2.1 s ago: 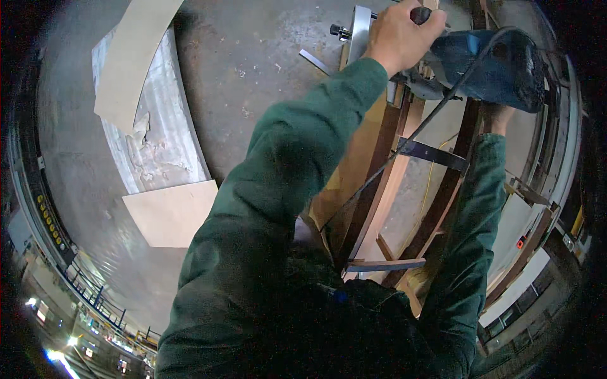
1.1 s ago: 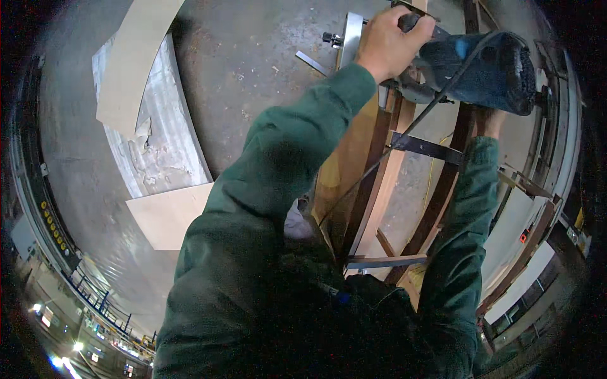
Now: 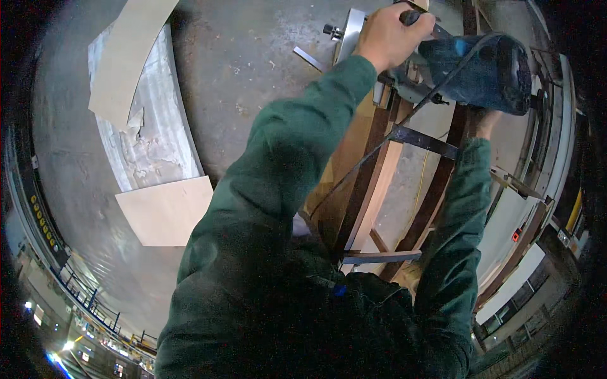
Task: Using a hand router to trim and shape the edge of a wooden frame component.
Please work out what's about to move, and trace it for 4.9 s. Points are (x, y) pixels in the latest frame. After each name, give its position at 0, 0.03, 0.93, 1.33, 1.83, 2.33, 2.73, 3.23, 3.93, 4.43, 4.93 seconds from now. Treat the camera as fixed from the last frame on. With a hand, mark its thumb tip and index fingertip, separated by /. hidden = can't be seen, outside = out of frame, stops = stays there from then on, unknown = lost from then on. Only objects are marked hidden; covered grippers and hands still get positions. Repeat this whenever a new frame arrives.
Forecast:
blue hand router: (451, 68) (450, 67) (443, 83) (446, 64) (453, 52) (451, 63) (445, 86) (449, 95) (445, 86) (454, 70) (453, 54)
left hand: (436, 28)/(418, 24) (444, 24)/(421, 21) (426, 35)/(409, 30) (427, 16)/(416, 19) (438, 3)/(423, 9) (434, 22)/(418, 25) (426, 51)/(410, 48) (430, 53)/(416, 44) (429, 36)/(417, 32) (435, 15)/(413, 13) outside/(418, 4)
right hand: (500, 91)/(493, 79) (501, 88)/(493, 75) (492, 104)/(485, 90) (494, 91)/(486, 77) (501, 73)/(493, 61) (500, 83)/(490, 71) (495, 102)/(488, 88) (496, 114)/(488, 97) (493, 111)/(484, 95) (498, 94)/(490, 80) (500, 81)/(490, 65)

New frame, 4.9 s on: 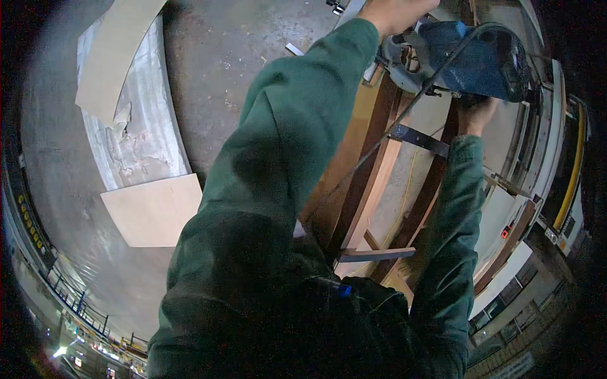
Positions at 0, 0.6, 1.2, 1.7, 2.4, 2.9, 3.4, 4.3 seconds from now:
blue hand router: (453, 57) (450, 54) (452, 61) (445, 85) (443, 74) (399, 94) (246, 153) (246, 237)
left hand: (442, 2)/(424, 7) outside/(423, 7) (448, 12)/(428, 16) (437, 49)/(417, 48) (434, 29)/(415, 26) (384, 27)/(374, 35) (241, 132)/(248, 109) (359, 62)/(396, 75)
right hand: (496, 85)/(486, 69) (497, 80)/(488, 66) (498, 77)/(490, 66) (488, 104)/(483, 92) (489, 96)/(479, 83) (463, 112)/(466, 104) (340, 234)/(364, 226) (241, 261)/(249, 266)

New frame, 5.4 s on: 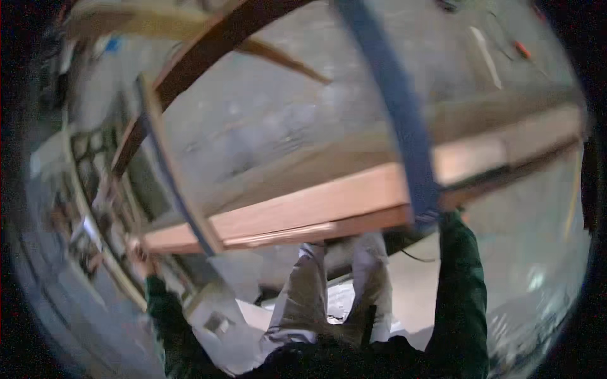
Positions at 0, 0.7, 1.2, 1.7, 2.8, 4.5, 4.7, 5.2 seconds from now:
blue hand router: hidden hidden (406, 190) (399, 205) stops
metal bar clamp: (143, 259) (143, 259) (143, 259) (143, 259) (141, 252) (153, 244) (163, 235) (150, 247)
slotted wooden block: (130, 242) (130, 242) (130, 242) (130, 242) (134, 238) (148, 224) stops
left hand: (149, 248)/(140, 240) (157, 259)/(147, 249) (162, 256)/(147, 243) (166, 248)/(155, 237) (140, 245)/(137, 222) (149, 233)/(147, 211) stops
right hand: (426, 195)/(421, 192) (389, 227)/(381, 222) (396, 217)/(394, 210) (381, 259)/(384, 251) (173, 267)/(178, 262) (181, 254)/(189, 253) (192, 244)/(197, 247) (189, 254)/(191, 255)

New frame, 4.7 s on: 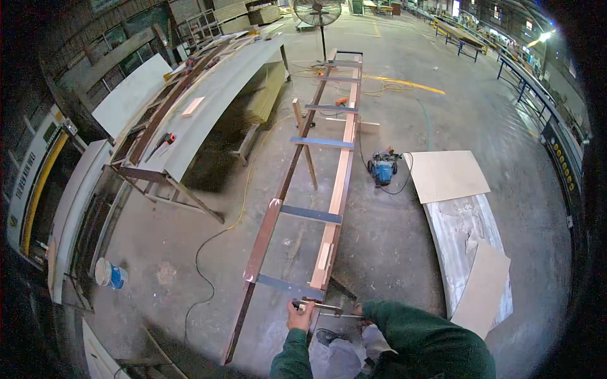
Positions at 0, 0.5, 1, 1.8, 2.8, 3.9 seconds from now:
metal bar clamp: (325, 309) (327, 310) (318, 306) (317, 323) hidden hidden
slotted wooden block: (303, 310) (305, 310) (306, 307) (306, 316) outside hidden
left hand: (313, 304)/(293, 302) (313, 306)/(294, 303) (312, 304)/(297, 301) (315, 326)/(306, 310) outside outside
right hand: (352, 319)/(358, 322) (360, 307)/(362, 308) (345, 315)/(345, 302) (346, 315)/(347, 314) outside (232, 368)/(233, 365)

